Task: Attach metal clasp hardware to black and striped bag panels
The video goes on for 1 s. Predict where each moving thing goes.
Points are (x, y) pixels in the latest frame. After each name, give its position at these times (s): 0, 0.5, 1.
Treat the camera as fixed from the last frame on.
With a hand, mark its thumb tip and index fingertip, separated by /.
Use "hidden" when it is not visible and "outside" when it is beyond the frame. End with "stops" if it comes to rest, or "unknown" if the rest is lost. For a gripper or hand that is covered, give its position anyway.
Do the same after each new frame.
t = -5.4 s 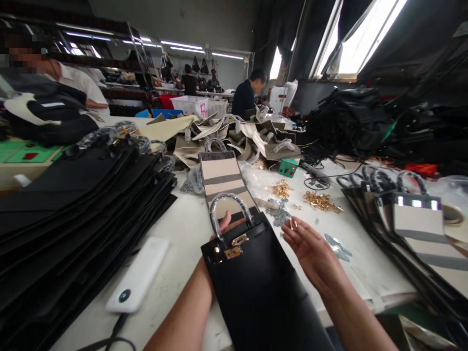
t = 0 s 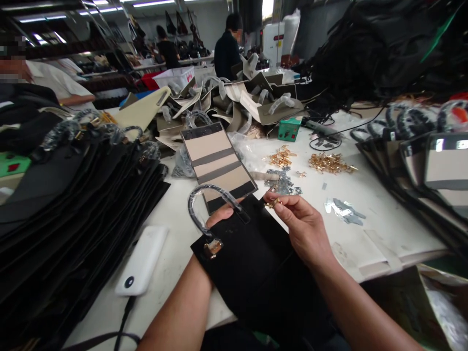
black bag panel with handle: (256, 268) (257, 270) (253, 284)
small gold clasp: (273, 203) (260, 213) (260, 213)
right hand: (277, 206)/(275, 204) (266, 218)/(264, 218) (264, 217)/(263, 220)

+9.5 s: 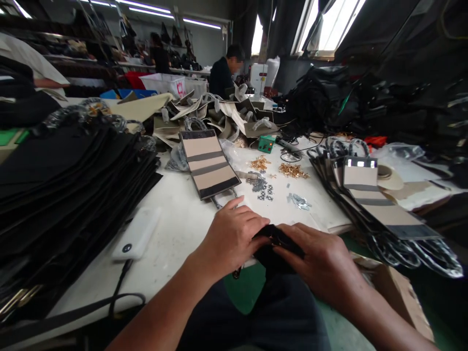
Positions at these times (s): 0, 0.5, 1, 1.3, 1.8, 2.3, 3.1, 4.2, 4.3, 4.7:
black bag panel with handle: (272, 252) (285, 265) (280, 282) (272, 287) (267, 279) (279, 266) (282, 217) (245, 222) (245, 220) (243, 218)
left hand: (272, 239)/(272, 225) (273, 253)/(277, 249) (270, 283)/(283, 284) (270, 307)/(284, 303) (264, 301)/(278, 304) (266, 251)/(263, 253) (247, 233)/(247, 232) (234, 191)/(233, 182) (234, 192)/(228, 179) (242, 193)/(244, 175)
right hand: (279, 246)/(275, 237) (288, 266)/(277, 254) (296, 298)/(284, 285) (295, 315)/(278, 296) (285, 316)/(277, 315) (283, 269)/(281, 269) (298, 194)/(292, 195) (271, 177)/(272, 174) (271, 176)/(271, 175) (255, 182)/(255, 181)

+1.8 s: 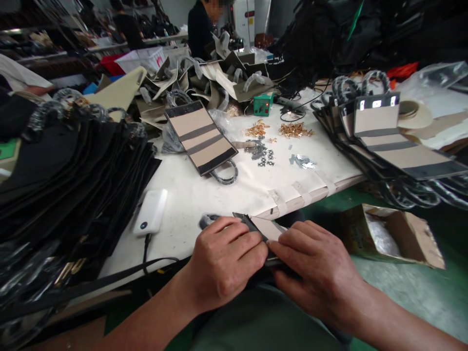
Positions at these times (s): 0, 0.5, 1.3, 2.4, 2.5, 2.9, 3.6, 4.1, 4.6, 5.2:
black bag panel with handle: (263, 234) (271, 221) (267, 173) (241, 187) (241, 185) (235, 182) (235, 186) stops
left hand: (256, 251)/(269, 251) (255, 209)/(252, 212) (236, 196)/(236, 195) (229, 161)/(226, 153) (228, 162)/(221, 151) (235, 162)/(233, 142) (241, 162)/(243, 153) stops
right hand: (277, 260)/(271, 260) (273, 222)/(272, 223) (285, 146)/(283, 151) (268, 141)/(270, 138) (268, 141)/(269, 139) (248, 147)/(249, 147) (239, 158)/(239, 160) (240, 160)/(243, 163) (237, 159)/(242, 162) (239, 159)/(240, 160)

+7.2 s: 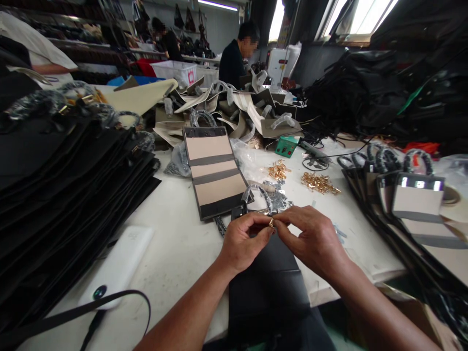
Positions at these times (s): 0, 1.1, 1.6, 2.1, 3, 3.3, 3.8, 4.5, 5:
black bag panel with handle: (267, 285) (267, 285) (267, 285) (267, 285) (267, 285) (267, 285) (265, 280) (271, 275) (276, 268)
small gold clasp: (272, 223) (273, 224) (266, 217) (264, 218) (275, 231) (273, 232) (275, 224) (282, 222) (290, 220)
left hand: (275, 230)/(275, 224) (274, 230)/(277, 224) (266, 222)/(268, 209) (264, 221)/(264, 211) (275, 229)/(271, 233) (273, 228)/(272, 232) (254, 219)/(250, 206) (257, 212)/(255, 214) (254, 209)/(267, 213)
right hand: (279, 222)/(273, 225) (278, 223)/(279, 230) (280, 220)/(272, 216) (270, 229)/(270, 218) (276, 235)/(274, 229) (275, 235)/(272, 230) (279, 227)/(274, 222) (285, 226)/(280, 218) (293, 224)/(286, 213)

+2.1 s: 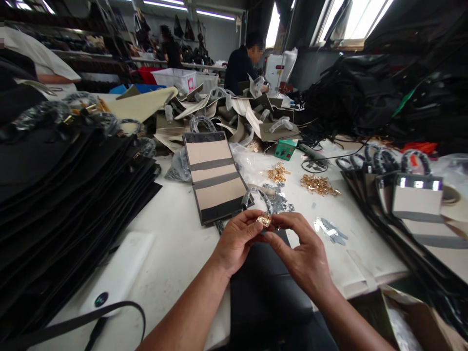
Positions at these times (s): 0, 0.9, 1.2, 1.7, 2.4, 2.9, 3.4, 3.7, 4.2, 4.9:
black bag panel with handle: (268, 288) (268, 288) (268, 288) (266, 284) (271, 278) (277, 272) stops
small gold clasp: (263, 221) (275, 234) (273, 235) (275, 227) (282, 224) (290, 223) (286, 218) (284, 219) (281, 223) (280, 226)
left hand: (264, 224)/(264, 215) (275, 232)/(271, 236) (273, 231)/(273, 235) (254, 222)/(250, 210) (257, 215)/(255, 217) (254, 212)/(267, 216) (252, 214)/(266, 218) (254, 215)/(268, 220) (255, 216)/(270, 222) (256, 216)/(272, 217)
right hand: (270, 232)/(270, 221) (276, 238)/(273, 232) (275, 238)/(272, 233) (280, 230)/(274, 225) (285, 229)/(280, 220) (292, 227)/(285, 216) (289, 220)/(282, 215) (287, 221)/(279, 215) (285, 225)/(276, 219) (286, 228)/(276, 220)

